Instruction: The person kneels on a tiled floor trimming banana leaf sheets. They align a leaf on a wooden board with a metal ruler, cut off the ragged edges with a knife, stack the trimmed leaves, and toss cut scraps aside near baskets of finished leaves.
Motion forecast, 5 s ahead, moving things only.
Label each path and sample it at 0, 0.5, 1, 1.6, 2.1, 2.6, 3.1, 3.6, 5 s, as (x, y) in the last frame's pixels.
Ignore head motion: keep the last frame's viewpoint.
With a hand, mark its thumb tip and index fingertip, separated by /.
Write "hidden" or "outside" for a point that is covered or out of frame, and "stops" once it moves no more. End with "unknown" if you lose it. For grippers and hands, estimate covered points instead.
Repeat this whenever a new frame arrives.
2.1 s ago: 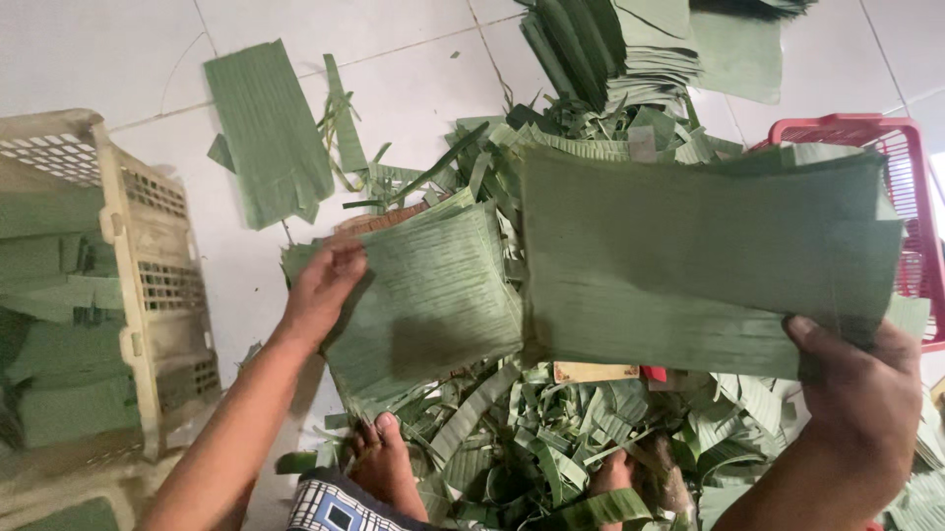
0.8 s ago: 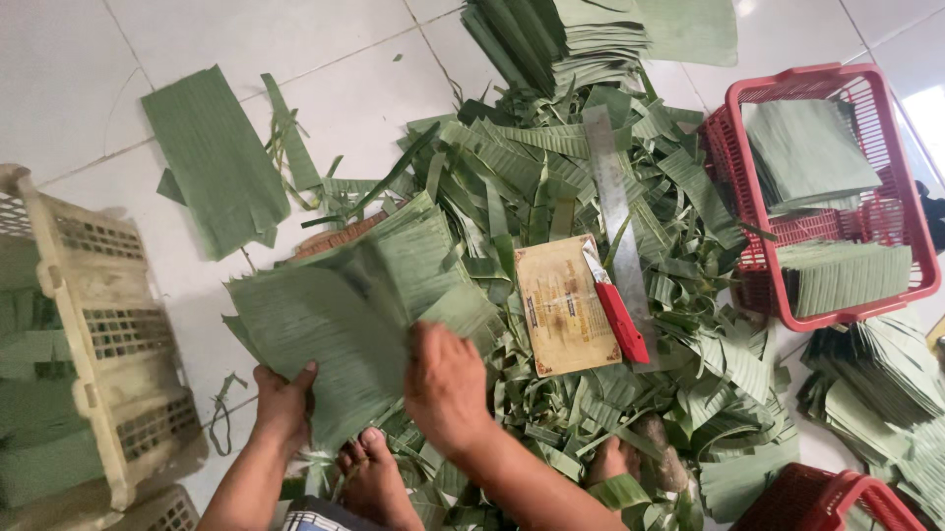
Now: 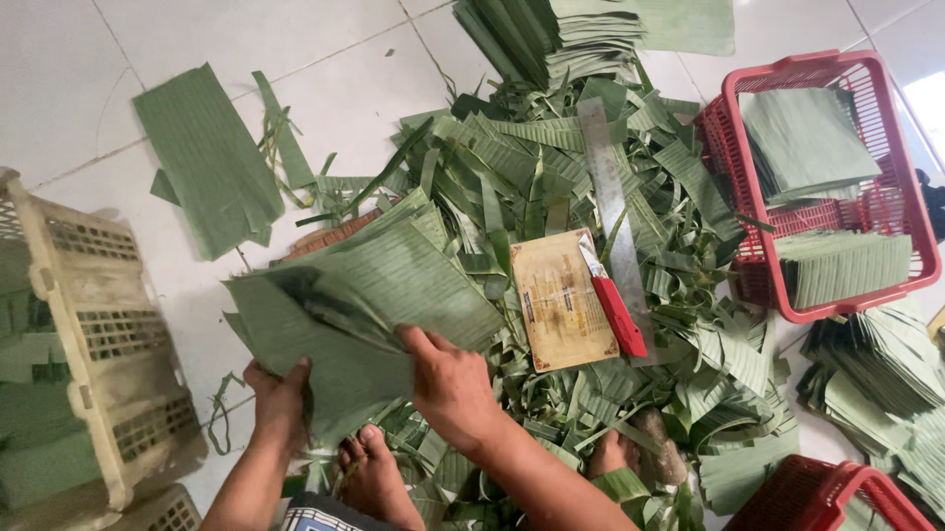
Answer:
stack of pale banana leaf sheets: (384, 302) (617, 236) (603, 246) (604, 247) (606, 249) (603, 248) (591, 249) (584, 244) (649, 210)
stack of yellow-edged banana leaf sheets: (340, 347) (365, 310) (365, 310) (365, 310) (365, 310) (377, 308) (378, 310) (365, 307) (358, 312)
single banana leaf sheet: hidden (393, 311) (405, 315) (413, 319) (316, 194) (254, 150) stops
left hand: (299, 361)/(266, 353) (362, 316)/(327, 266) (339, 272)/(335, 267) (348, 282)/(350, 272) (197, 197)/(195, 185) (328, 304)/(263, 281) (335, 349)/(317, 347) (329, 356)/(307, 348) (316, 358)/(293, 351)
right hand: (425, 360)/(406, 328) (681, 294)/(694, 260) (657, 302)/(671, 283) (656, 303)/(669, 282) (658, 305)/(670, 284) (659, 300)/(674, 282) (469, 345)/(481, 385) (580, 245)/(618, 215) (592, 265)/(591, 262)

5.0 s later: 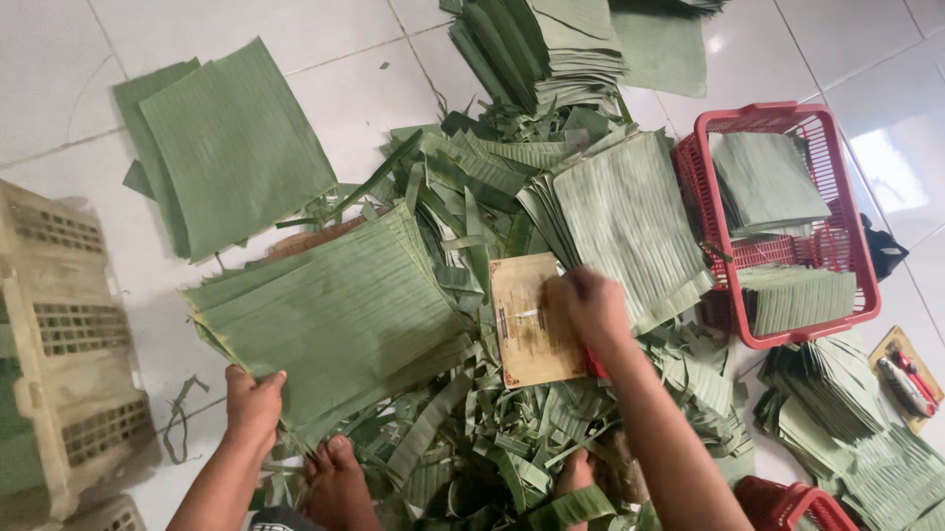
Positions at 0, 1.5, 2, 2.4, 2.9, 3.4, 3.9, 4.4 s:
metal ruler: hidden hidden (619, 350) (738, 445) (419, 287) (405, 295) stops
red-handled knife: (594, 358) (594, 358) (594, 358) (594, 358) (594, 358) (561, 342) (583, 367) (505, 367)
left hand: (284, 366)/(260, 358) (397, 351)/(389, 298) (401, 340)/(394, 289) (408, 330)/(402, 281) (410, 332)/(390, 267) (416, 345)/(392, 270) stops
right hand: (568, 284)/(567, 282) (609, 350)/(622, 354) (632, 378)/(630, 373) (906, 508)/(883, 482) (457, 371)/(457, 375) (555, 343)/(575, 331) (577, 359)/(595, 356) (505, 364)/(520, 361)

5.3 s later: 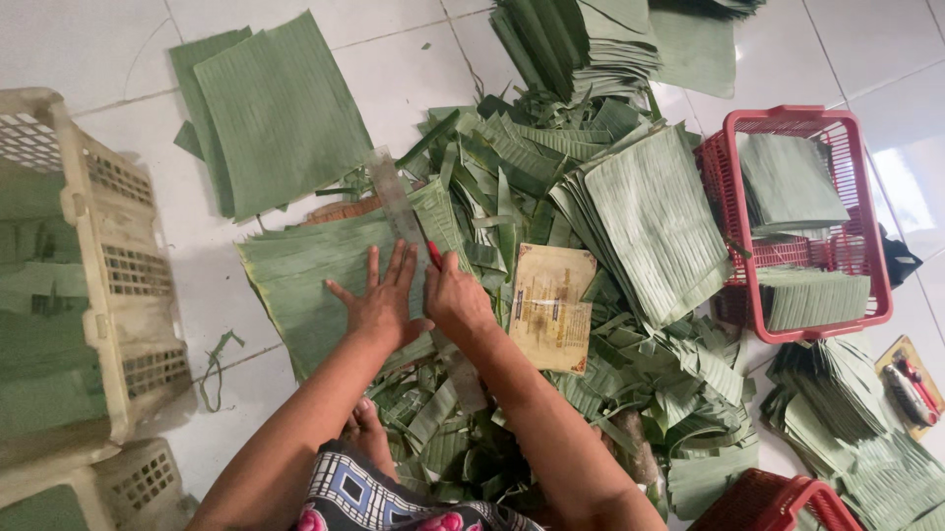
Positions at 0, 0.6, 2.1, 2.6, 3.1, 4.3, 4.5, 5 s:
red-handled knife: (433, 251) (439, 273) (444, 283) (482, 358) (426, 228) (429, 238) (424, 230) (473, 354)
right hand: (430, 269)/(447, 269) (435, 295)/(453, 293) (440, 305)/(454, 300) (480, 376)/(494, 370) (422, 242)/(437, 241) (424, 253)/(432, 256) (418, 243)/(428, 244) (475, 380)/(484, 372)

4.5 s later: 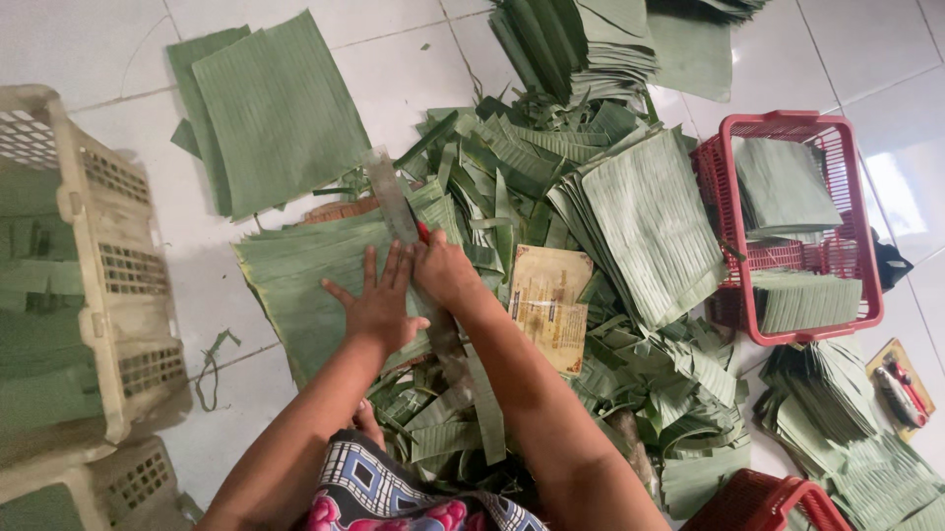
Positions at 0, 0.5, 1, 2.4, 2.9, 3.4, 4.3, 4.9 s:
metal ruler: (418, 273) (419, 275) (421, 275) (418, 275) (421, 282) (417, 290) (401, 241) (401, 241)
red-handled knife: (421, 230) (469, 359) (484, 459) stops
bundle of narrow banana leaf strips: hidden (456, 269) (451, 263) (441, 258) (480, 260) (543, 307) (404, 355) (394, 360)
left hand: (425, 324)/(408, 250) (424, 322)/(407, 243) (421, 325)/(406, 245) (424, 326)/(408, 248) (428, 323)/(412, 246) (451, 313)/(427, 250) (376, 304)/(445, 332) (362, 306)/(430, 305)
right hand: (415, 243)/(425, 244) (470, 380)/(480, 371) (460, 278)/(475, 255) (428, 254)/(454, 229) (484, 272)/(496, 241) (537, 298)/(549, 257) (436, 334)/(448, 309) (498, 314)/(503, 269)

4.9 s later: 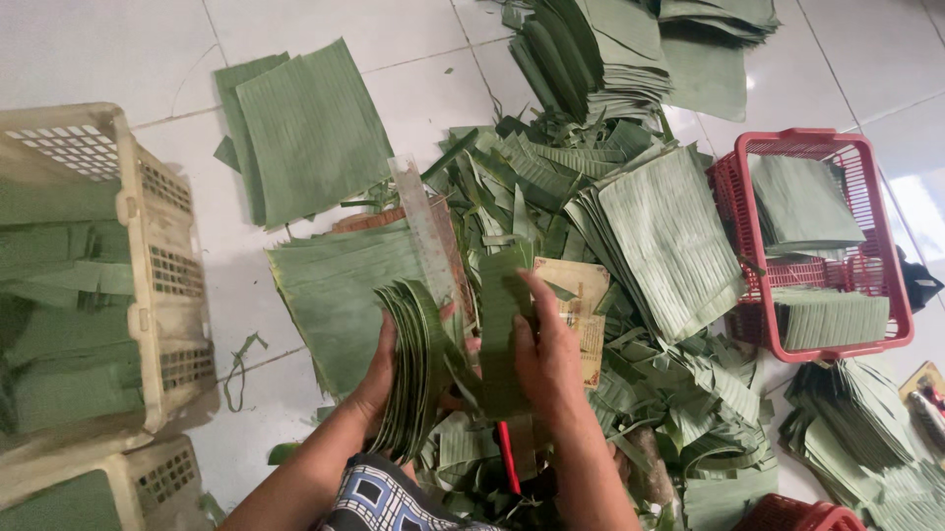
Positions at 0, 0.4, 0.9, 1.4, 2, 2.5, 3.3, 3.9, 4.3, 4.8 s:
left hand: (382, 314)/(448, 316) (388, 315)/(453, 332) (386, 312)/(452, 325) (386, 311)/(446, 321) (381, 310)/(447, 321) (385, 311)/(447, 320) (379, 308)/(458, 303) (372, 308)/(435, 299) (365, 316)/(413, 301) (367, 316)/(432, 309)
right hand: (515, 323)/(520, 279) (447, 359)/(466, 326) (443, 366)/(452, 327) (433, 374)/(449, 325) (450, 355)/(459, 312) (428, 360)/(447, 343) (551, 322)/(562, 322) (495, 358)/(506, 298) (467, 349)/(487, 312) (442, 355)/(450, 316)

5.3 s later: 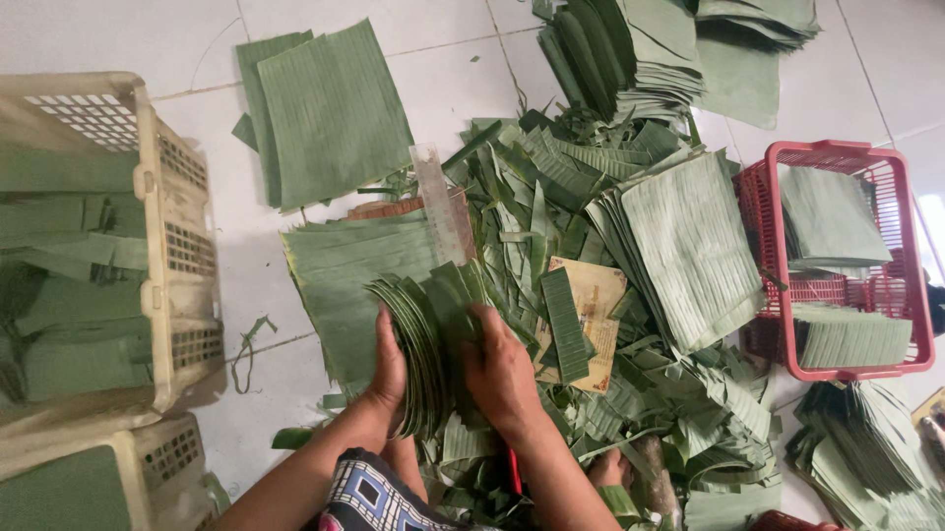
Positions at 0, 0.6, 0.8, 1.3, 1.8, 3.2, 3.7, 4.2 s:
bundle of narrow banana leaf strips: (422, 350) (425, 348) (426, 347) (425, 353) (421, 355) (433, 349) (558, 322) (521, 341)
left hand: (380, 304)/(436, 299) (382, 309)/(441, 303) (388, 302)/(451, 300) (411, 314)/(451, 289) (401, 311)/(447, 294) (387, 299)/(454, 288) (501, 405)/(489, 393) (489, 280)/(490, 267)
right hand: (469, 344)/(473, 310) (449, 344)/(460, 331) (455, 338)/(466, 336) (500, 335)/(526, 330) (476, 336)/(480, 294) (510, 323)/(512, 309) (572, 320)/(563, 318) (534, 329)/(532, 328)

